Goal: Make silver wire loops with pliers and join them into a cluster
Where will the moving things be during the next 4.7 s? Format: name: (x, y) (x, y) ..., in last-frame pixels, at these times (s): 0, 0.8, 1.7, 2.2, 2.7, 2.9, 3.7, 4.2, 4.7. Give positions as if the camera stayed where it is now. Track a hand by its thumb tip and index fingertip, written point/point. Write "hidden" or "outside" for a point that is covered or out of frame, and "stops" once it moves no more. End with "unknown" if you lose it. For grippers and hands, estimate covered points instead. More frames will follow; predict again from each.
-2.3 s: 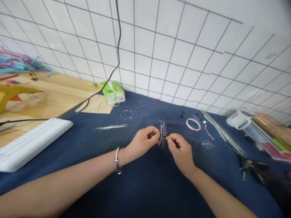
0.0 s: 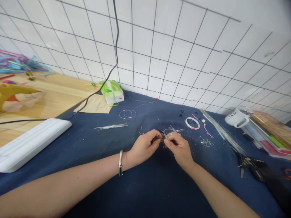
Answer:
silver wire loop cluster: (166, 134) (166, 135) (167, 133) (164, 130) (166, 134) (166, 134) (163, 114) (164, 116) (165, 119)
left hand: (158, 140)/(162, 140) (160, 141)/(164, 141) (159, 142)/(163, 142) (159, 135)/(160, 135) (161, 141)/(164, 142) (162, 141)/(164, 143) (159, 119)/(160, 120) (161, 122)/(161, 123) (162, 125)/(162, 127)
right hand: (167, 141)/(167, 145) (166, 145)/(165, 149) (169, 142)/(167, 145) (166, 151)/(162, 152) (168, 139)/(167, 139) (169, 139)/(168, 140) (165, 122)/(164, 124) (165, 122)/(164, 120) (167, 124)/(165, 125)

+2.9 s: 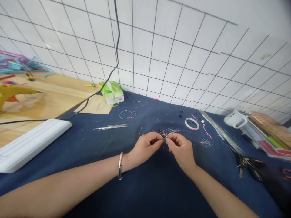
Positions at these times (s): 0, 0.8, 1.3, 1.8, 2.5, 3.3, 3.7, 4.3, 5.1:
silver wire loop cluster: (166, 134) (163, 115) (164, 117) (165, 120) (164, 121) (165, 118) (165, 119) (163, 122) (162, 123)
left hand: (162, 141)/(164, 143) (159, 119)/(160, 120) (161, 123)/(161, 124) (162, 125)/(163, 127) (159, 125)/(159, 126) (161, 124)/(161, 125) (161, 124)/(161, 127) (160, 125)/(159, 127) (160, 124)/(158, 127)
right hand: (169, 139)/(168, 140) (165, 123)/(164, 124) (165, 123)/(164, 120) (167, 125)/(165, 125) (163, 128)/(163, 129) (164, 123)/(163, 120) (165, 123)/(163, 123) (166, 125)/(164, 127) (168, 124)/(167, 125)

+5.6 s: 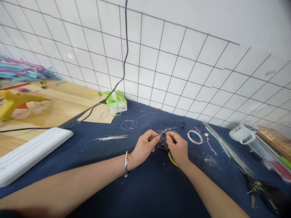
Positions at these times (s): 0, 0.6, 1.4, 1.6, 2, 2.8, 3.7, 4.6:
left hand: (160, 137)/(159, 139) (161, 140)/(161, 137) (162, 139)/(162, 137) (162, 139)/(162, 137) (161, 139)/(161, 136) (161, 137)/(161, 140) (163, 139)/(163, 142) (163, 141)/(163, 144)
right hand: (168, 137)/(165, 135) (165, 140)/(163, 142) (166, 138)/(165, 138) (165, 138)/(165, 136) (165, 140)/(164, 140) (166, 141)/(162, 138) (166, 138)/(163, 139) (166, 142)/(165, 143)

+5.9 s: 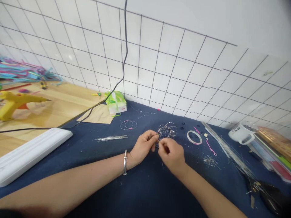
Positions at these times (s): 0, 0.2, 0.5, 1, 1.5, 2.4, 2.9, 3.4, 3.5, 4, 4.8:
left hand: (158, 136)/(158, 139) (159, 137)/(160, 140) (161, 141)/(161, 143) (161, 142)/(160, 145) (160, 141)/(160, 139) (160, 139)/(158, 139) (161, 140)/(160, 140) (160, 141)/(159, 142) (160, 141)/(159, 143) (160, 142)/(161, 143) (161, 141)/(160, 139)
right hand: (161, 147)/(159, 148) (166, 139)/(164, 135) (166, 140)/(162, 139) (165, 144)/(162, 145) (163, 143)/(160, 142) (164, 143)/(159, 138) (166, 141)/(164, 143) (165, 140)/(162, 140) (165, 140)/(163, 141) (166, 142)/(164, 143) (164, 146)/(163, 148)

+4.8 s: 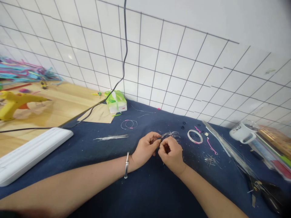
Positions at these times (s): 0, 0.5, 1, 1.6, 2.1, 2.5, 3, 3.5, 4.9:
left hand: (161, 140)/(161, 138) (161, 139)/(159, 142) (160, 137)/(158, 139) (159, 135)/(158, 137) (158, 131)/(157, 134) (162, 134)/(160, 137) (162, 136)/(162, 138) (160, 132)/(160, 136) (161, 136)/(161, 139)
right hand: (164, 145)/(164, 147) (167, 143)/(166, 145) (165, 144)/(164, 146) (166, 144)/(164, 146) (159, 150)/(157, 153) (166, 137)/(164, 132) (166, 138)/(165, 140) (164, 143)/(160, 135) (164, 144)/(161, 145)

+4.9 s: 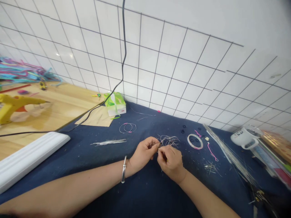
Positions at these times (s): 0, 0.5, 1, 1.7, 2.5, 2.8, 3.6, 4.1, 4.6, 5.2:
left hand: (160, 144)/(159, 146) (160, 145)/(159, 139) (160, 145)/(160, 144) (159, 144)/(160, 145) (156, 141)/(157, 142) (157, 143)/(158, 143) (158, 143)/(158, 143) (159, 146)/(160, 146) stops
right hand: (162, 152)/(159, 153) (164, 149)/(162, 150) (161, 154)/(160, 153) (169, 141)/(169, 140) (162, 148)/(160, 149) (162, 148)/(161, 142) (162, 149)/(161, 151) (164, 146)/(162, 144) (162, 151)/(160, 154) (161, 150)/(160, 152)

